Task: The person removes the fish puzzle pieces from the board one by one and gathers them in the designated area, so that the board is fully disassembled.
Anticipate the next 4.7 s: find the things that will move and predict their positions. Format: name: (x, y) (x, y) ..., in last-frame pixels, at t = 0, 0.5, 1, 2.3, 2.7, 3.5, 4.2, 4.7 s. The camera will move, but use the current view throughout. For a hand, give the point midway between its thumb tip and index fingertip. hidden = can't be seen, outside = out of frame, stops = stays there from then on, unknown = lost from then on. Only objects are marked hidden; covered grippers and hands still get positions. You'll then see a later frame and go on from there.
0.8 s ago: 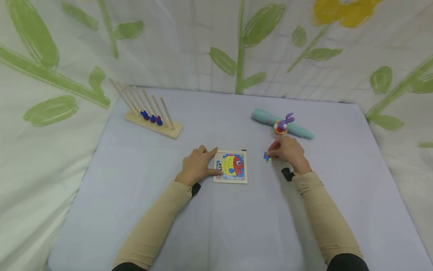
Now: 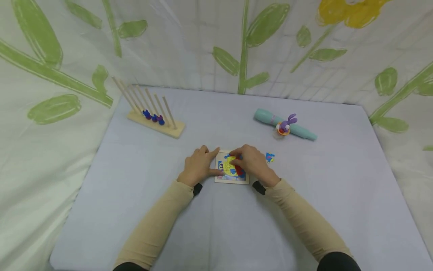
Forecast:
yellow, red and blue edge puzzle piece: (232, 157) (232, 156) (237, 156) (286, 160) stops
right hand: (227, 159) (227, 157) (239, 153) (239, 160) (236, 160) (237, 161) (237, 159) (245, 154)

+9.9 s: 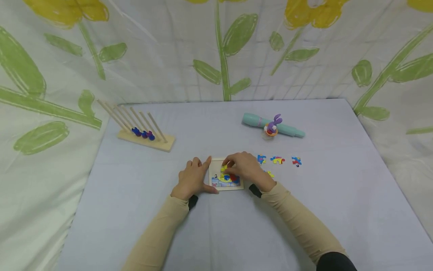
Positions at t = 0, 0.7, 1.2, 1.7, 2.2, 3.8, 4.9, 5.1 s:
yellow fish-body puzzle piece: (225, 172) (241, 167) (288, 176) stops
red fish-mouth puzzle piece: (234, 176) (234, 176) (234, 176) (234, 176) (233, 172) hidden (303, 178) (303, 178)
right hand: (221, 170) (240, 163) (285, 172) (240, 169) (228, 173) unknown

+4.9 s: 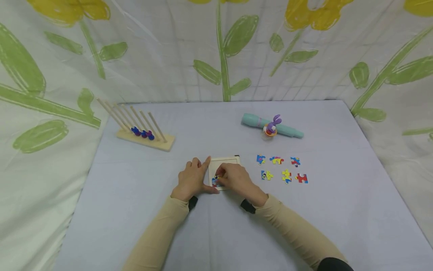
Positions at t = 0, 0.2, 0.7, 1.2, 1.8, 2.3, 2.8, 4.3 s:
light blue corner puzzle piece with pink mark: (216, 181) (221, 179) (267, 193) (270, 197) (270, 197) (270, 197) (270, 197) hidden
light blue and yellow fish-belly puzzle piece: (225, 182) (225, 182) (225, 182) (225, 182) (225, 180) (227, 179) (279, 184) hidden
right hand: (214, 179) (220, 175) (264, 190) (245, 181) (221, 182) (224, 175) (274, 182) (231, 178)

